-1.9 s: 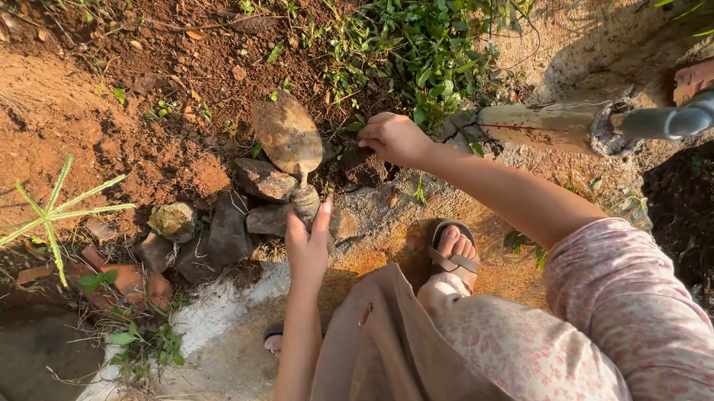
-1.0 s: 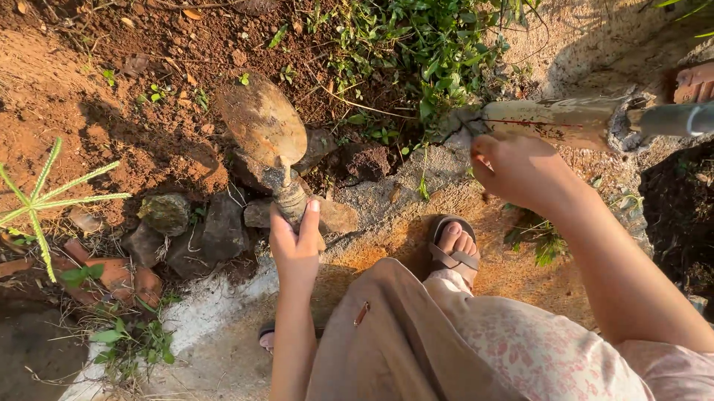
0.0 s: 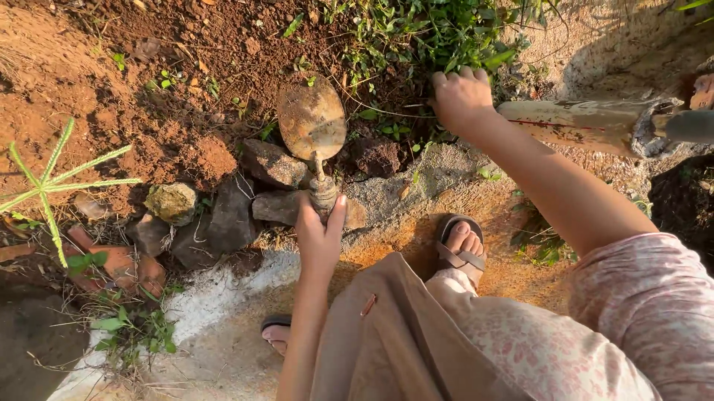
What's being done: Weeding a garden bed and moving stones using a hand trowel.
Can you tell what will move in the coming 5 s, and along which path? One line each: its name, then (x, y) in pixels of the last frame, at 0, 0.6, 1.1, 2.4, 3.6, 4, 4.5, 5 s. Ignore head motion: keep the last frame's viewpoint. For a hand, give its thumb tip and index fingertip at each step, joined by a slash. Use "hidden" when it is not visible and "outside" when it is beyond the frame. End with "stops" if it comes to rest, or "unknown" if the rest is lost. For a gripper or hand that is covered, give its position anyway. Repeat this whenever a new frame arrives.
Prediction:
clump of leafy green weeds: (460, 67) (455, 68) (450, 75) (440, 104) (440, 113) (434, 124) (463, 128) (565, 215)
right hand: (436, 99)/(443, 84) (428, 96)/(438, 99) (412, 106)/(430, 87) (419, 114)/(424, 117) (418, 142)/(392, 124) (451, 130)/(449, 120) (479, 145)/(481, 134) (582, 273)/(585, 261)

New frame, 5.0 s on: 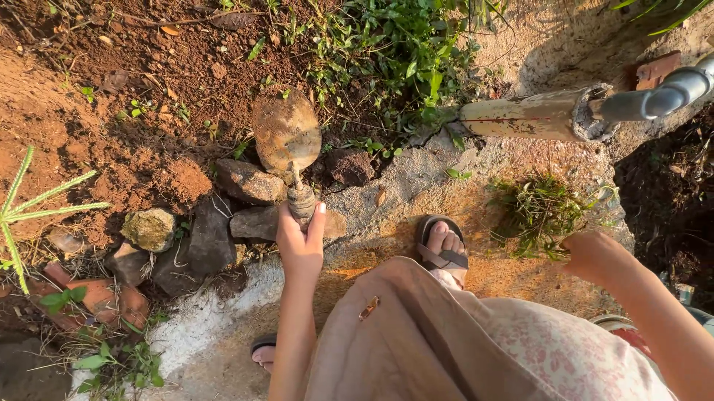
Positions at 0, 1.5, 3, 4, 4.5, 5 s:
rusty hand trowel: (291, 158) (269, 147) stops
left hand: (319, 206)/(308, 200) (306, 195)/(283, 189) stops
right hand: (562, 264)/(564, 252) (527, 217)/(527, 214) (399, 146)/(402, 141) (406, 115)/(396, 107) (425, 140)/(422, 132) (476, 194)/(470, 179)

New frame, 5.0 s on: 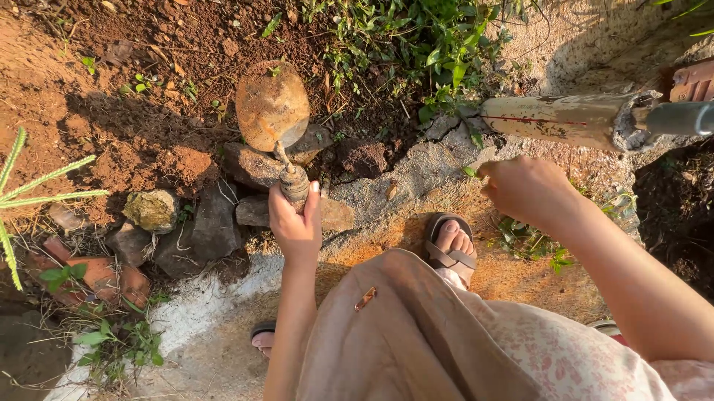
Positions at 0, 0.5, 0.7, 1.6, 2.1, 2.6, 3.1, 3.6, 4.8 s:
rusty hand trowel: (278, 134) (276, 135) (278, 136) (393, 92) (399, 78) (378, 83) (371, 93) (401, 120) (379, 88)
left hand: (314, 185)/(288, 177) (312, 187)/(285, 180) (313, 187)/(285, 180) (417, 163)/(385, 136) (325, 194)/(320, 179) (329, 192)/(321, 181) (325, 193)/(317, 185) stops
right hand: (488, 193)/(483, 176) (354, 83)/(354, 28) (356, 59)/(365, 24) (407, 130)/(398, 130) (415, 112)/(435, 96) (386, 106)/(389, 115) (393, 107)/(385, 124) (419, 140)/(424, 160) (395, 110)/(397, 127)

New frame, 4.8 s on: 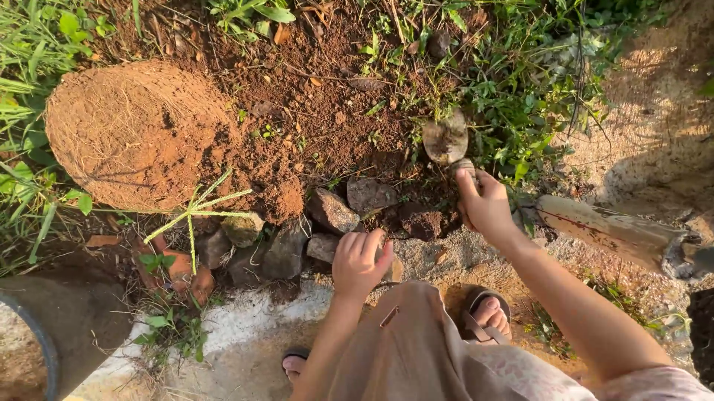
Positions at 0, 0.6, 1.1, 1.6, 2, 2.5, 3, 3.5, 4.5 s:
rusty hand trowel: (452, 154) (453, 145) (438, 150) (440, 150) (467, 178) (447, 146) (452, 144) (472, 138) (433, 186)
right hand: (464, 176)/(461, 189) (467, 168)/(479, 167) (449, 172)/(449, 176) (450, 170)/(458, 170) (480, 192)/(490, 215) (456, 166)/(461, 176) (461, 171)/(473, 171) (511, 159)/(481, 182) (451, 216)/(463, 217)

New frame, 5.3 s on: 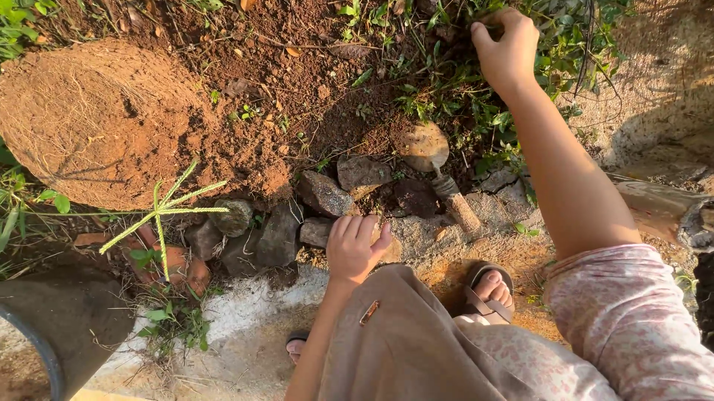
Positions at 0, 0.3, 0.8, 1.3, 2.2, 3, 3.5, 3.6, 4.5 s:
small green weed sprig: (486, 27) (508, 33) (524, 102) (570, 271) hidden hidden hidden hidden hidden
handful of grassy weeds: hidden hidden hidden (478, 71) (466, 58) (488, 63) (533, 53) (543, 62) (591, 278)
right hand: (478, 29)/(488, 23) (496, 28)/(498, 30) (514, 124)/(513, 123) (555, 271)/(587, 285) (434, 73)/(450, 58) (476, 72)/(484, 68) (530, 71)/(538, 71) (532, 76)/(540, 77) (617, 352)/(620, 350)

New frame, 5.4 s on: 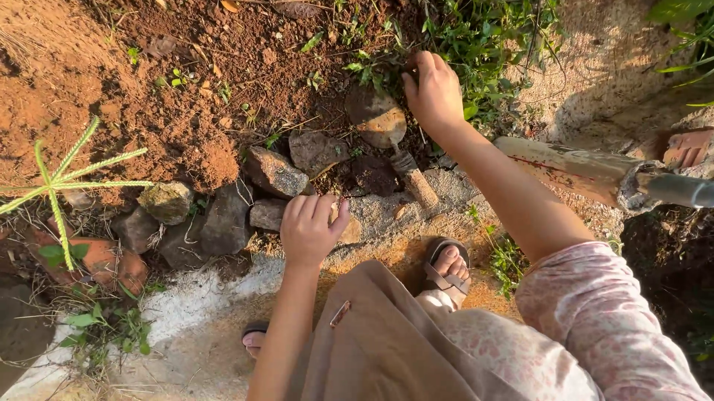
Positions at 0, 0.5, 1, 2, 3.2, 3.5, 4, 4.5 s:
bunch of small weed shoots: (377, 69) (377, 75) (366, 42) (369, 57) (381, 40) (375, 47) (373, 65) (363, 61)
right hand: (408, 78)/(418, 62) (397, 74)/(405, 80) (363, 41)/(373, 62) (365, 66)/(383, 67) (382, 55)/(393, 65) (381, 59)/(390, 65) (382, 71)/(391, 62) (366, 68)/(376, 75)

